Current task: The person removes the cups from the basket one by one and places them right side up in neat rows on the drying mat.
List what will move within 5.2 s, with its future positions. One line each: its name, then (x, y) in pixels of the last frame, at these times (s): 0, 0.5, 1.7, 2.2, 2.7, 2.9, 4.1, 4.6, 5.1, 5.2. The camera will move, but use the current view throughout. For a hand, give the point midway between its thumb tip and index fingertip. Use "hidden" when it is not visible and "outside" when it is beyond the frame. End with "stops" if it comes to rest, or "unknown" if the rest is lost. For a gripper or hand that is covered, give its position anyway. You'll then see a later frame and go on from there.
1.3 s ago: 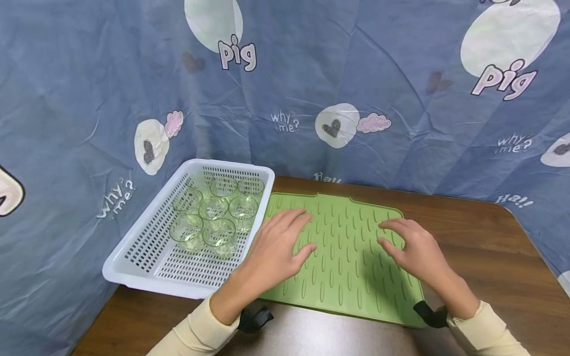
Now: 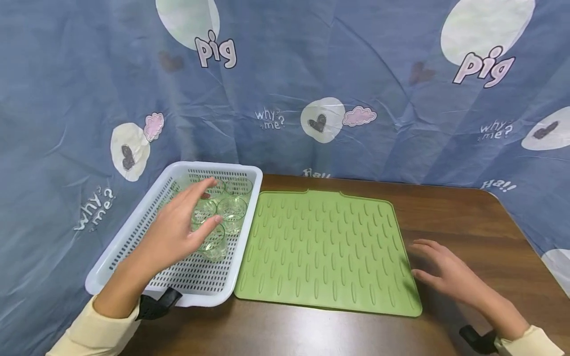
left hand: (211, 197) (194, 194) (179, 209) (175, 222) (171, 226) (163, 227) (171, 231) stops
right hand: (400, 258) (400, 275) (395, 292) stops

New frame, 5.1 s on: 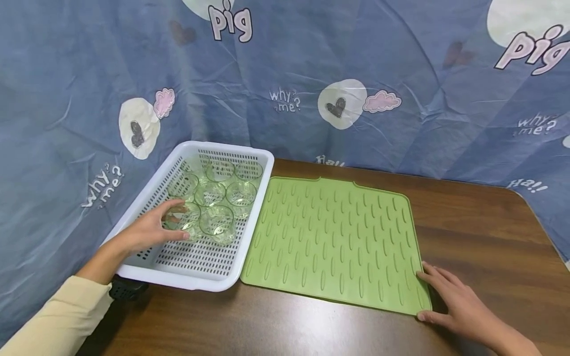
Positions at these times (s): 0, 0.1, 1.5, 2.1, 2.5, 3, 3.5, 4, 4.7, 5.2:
clear green glass cup: (183, 221) (182, 220) (175, 194) (235, 150) (274, 128) (320, 136) (340, 154) (348, 170) (359, 175) (378, 186)
left hand: (182, 216) (182, 216) (173, 191) (232, 143) (272, 122) (315, 128) (335, 148) (343, 163) (356, 167) (375, 178)

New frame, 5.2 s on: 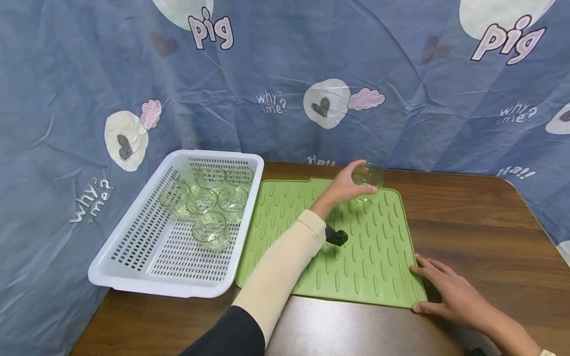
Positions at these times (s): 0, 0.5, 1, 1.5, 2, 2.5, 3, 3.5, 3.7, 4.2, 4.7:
clear green glass cup: (366, 183) (379, 189) (384, 196) stops
left hand: (363, 175) (375, 182) (380, 189) (381, 191) (381, 191) (381, 191) (380, 191) (381, 193) (379, 194) (358, 159) (314, 130)

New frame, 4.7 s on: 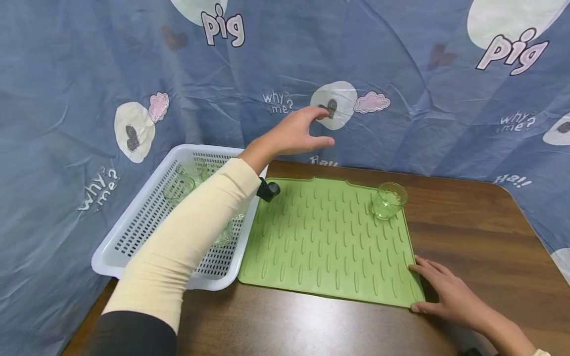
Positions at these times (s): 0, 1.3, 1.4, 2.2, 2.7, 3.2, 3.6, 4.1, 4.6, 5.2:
clear green glass cup: (222, 232) (222, 232) (222, 232) (222, 232) (215, 228) (218, 232) (216, 232) (209, 225) (194, 220) (188, 180)
left hand: (322, 129) (196, 191) (195, 197) (203, 220) (207, 224) (212, 227) (212, 229) (205, 220) (189, 215) (185, 177)

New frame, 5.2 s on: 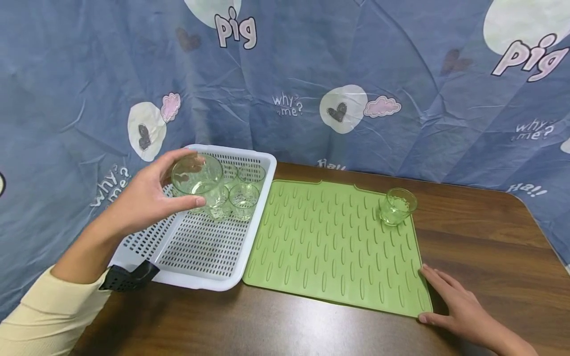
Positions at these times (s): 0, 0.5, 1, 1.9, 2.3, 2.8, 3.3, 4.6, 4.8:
clear green glass cup: (199, 180) (212, 174) (266, 149) (327, 154) (338, 172) (351, 187) (355, 190) (365, 199) (366, 200)
left hand: (195, 177) (209, 166) (262, 144) (322, 148) (332, 165) (345, 180) (348, 185) (359, 192) (359, 193)

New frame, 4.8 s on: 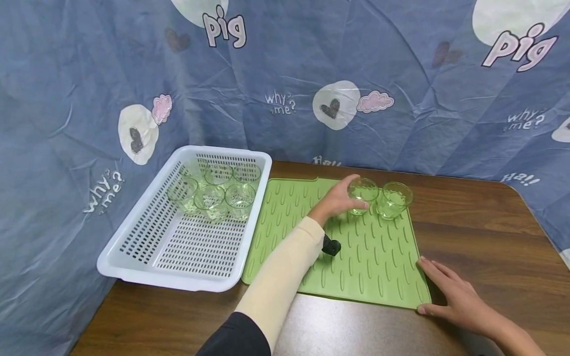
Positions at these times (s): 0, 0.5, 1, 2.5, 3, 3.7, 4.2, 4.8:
left hand: (354, 189) (354, 190) (348, 180) (163, 158) (172, 180) (166, 177) (175, 183) (177, 190)

